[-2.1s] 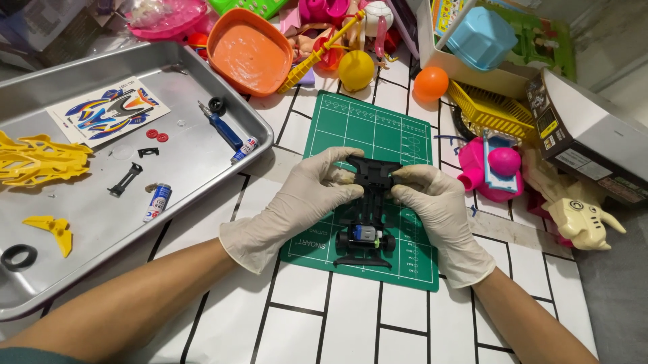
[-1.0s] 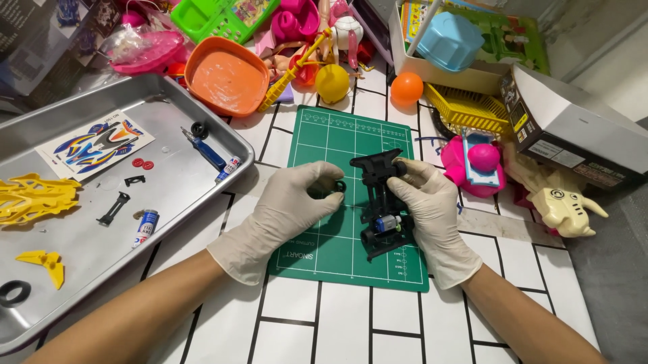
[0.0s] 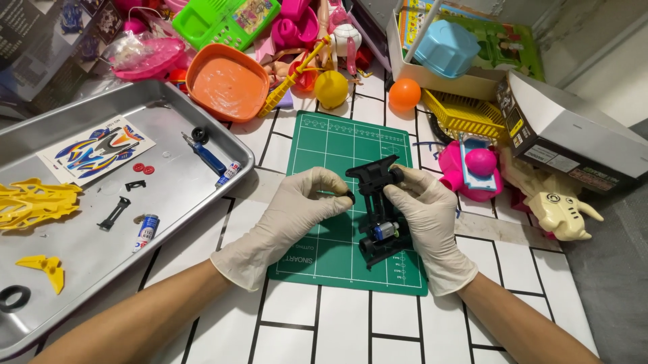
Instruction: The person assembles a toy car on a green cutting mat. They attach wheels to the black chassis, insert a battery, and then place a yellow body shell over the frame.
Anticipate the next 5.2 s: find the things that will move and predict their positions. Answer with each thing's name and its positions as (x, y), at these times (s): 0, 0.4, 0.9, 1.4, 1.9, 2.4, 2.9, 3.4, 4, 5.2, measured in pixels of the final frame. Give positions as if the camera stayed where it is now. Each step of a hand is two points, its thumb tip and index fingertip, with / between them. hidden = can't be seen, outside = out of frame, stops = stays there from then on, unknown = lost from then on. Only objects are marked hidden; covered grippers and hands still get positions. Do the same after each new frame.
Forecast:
left hand: (357, 202)/(346, 189) (355, 198)/(344, 183) (357, 197)/(346, 181) (358, 195)/(346, 182) (356, 194)/(345, 180) (358, 195)/(347, 180) (362, 187)/(356, 173) (360, 191)/(353, 173) (357, 193)/(354, 180) (358, 199)/(356, 190)
right hand: (382, 185)/(395, 163) (381, 187)/(395, 164) (382, 187)/(395, 167) (384, 187)/(398, 167) (384, 190)/(398, 170) (384, 188)/(398, 169) (384, 187)/(398, 173) (388, 187)/(402, 172) (385, 187)/(401, 172) (377, 187)/(390, 183)

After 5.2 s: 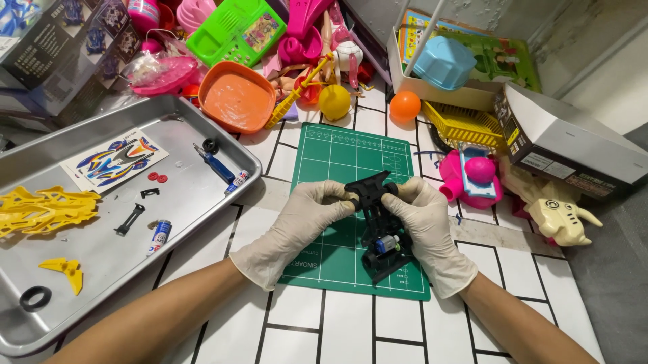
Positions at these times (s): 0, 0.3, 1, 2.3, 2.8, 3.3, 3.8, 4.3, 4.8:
black toy car chassis: (379, 224) (379, 226) (379, 225) (382, 233) (383, 234) (384, 234) (377, 221) (369, 225) (366, 227)
left hand: (360, 206)/(358, 197) (359, 206)/(358, 198) (363, 207)/(356, 189) (368, 238)/(366, 176) (367, 234)/(363, 176) (369, 229)/(362, 173) (361, 201)/(351, 193) (357, 197)/(350, 190) (353, 201)/(348, 191)
right hand: (378, 195)/(392, 191) (377, 196)/(391, 193) (378, 195)/(392, 191) (370, 206)/(373, 190) (368, 204)/(377, 187) (372, 206)/(379, 189) (381, 193)/(395, 169) (384, 189)/(382, 181) (381, 193)/(380, 185)

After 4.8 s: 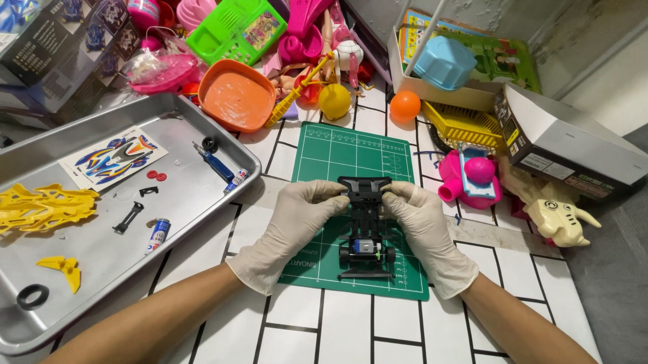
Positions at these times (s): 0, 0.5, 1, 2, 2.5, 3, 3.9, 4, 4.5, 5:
black toy car chassis: (366, 226) (367, 228) (367, 228) (375, 226) (375, 226) (373, 227) (383, 237) (384, 238) stops
black rubber tire: (32, 296) (32, 296) (32, 296) hidden hidden (324, 203) (352, 203) (353, 203) (356, 207) (357, 212)
left hand: (353, 200)/(348, 190) (356, 204)/(348, 192) (352, 203)/(349, 194) (128, 256)/(124, 251) (15, 320)/(24, 311) (345, 216)/(343, 197) (359, 210)/(356, 191) (359, 211)/(355, 193) (360, 217)/(356, 196) (361, 222)/(353, 201)
right hand: (381, 192)/(380, 185) (382, 193)/(382, 185) (382, 195)/(381, 186) (391, 196)/(390, 188) (391, 196)/(387, 185) (388, 191)/(388, 181) (364, 209)/(380, 183) (364, 211)/(380, 184) stops

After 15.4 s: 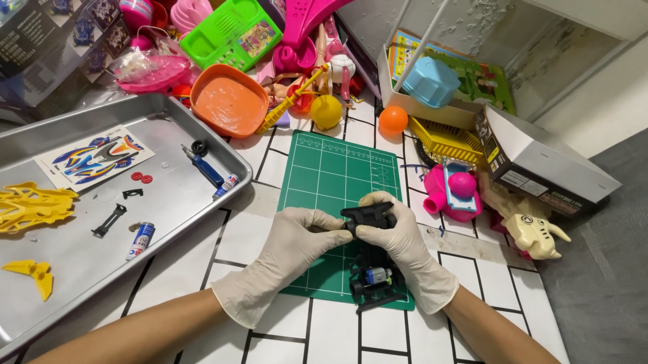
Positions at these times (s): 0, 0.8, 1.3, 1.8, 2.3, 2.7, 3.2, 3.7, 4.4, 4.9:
black toy car chassis: (372, 257) (374, 257) (369, 254) (358, 251) (341, 241) (342, 242) (346, 242) stops
black rubber tire: (350, 226) (351, 228) (347, 223) (339, 218) hidden hidden hidden hidden hidden hidden
left hand: (351, 238)/(344, 222) (352, 240)/(342, 224) (350, 236)/(339, 216) (348, 228)/(332, 202) (330, 213)/(325, 194) (334, 215)/(327, 195) (341, 215)/(331, 197) stops
right hand: (349, 231)/(363, 201) (349, 232)/(361, 202) (351, 225)/(360, 196) (356, 218)/(357, 193) (365, 208)/(359, 188) (342, 232)/(366, 171) (349, 221)/(364, 178) (346, 224)/(363, 179) (356, 218)/(366, 185) (357, 219)/(366, 185)

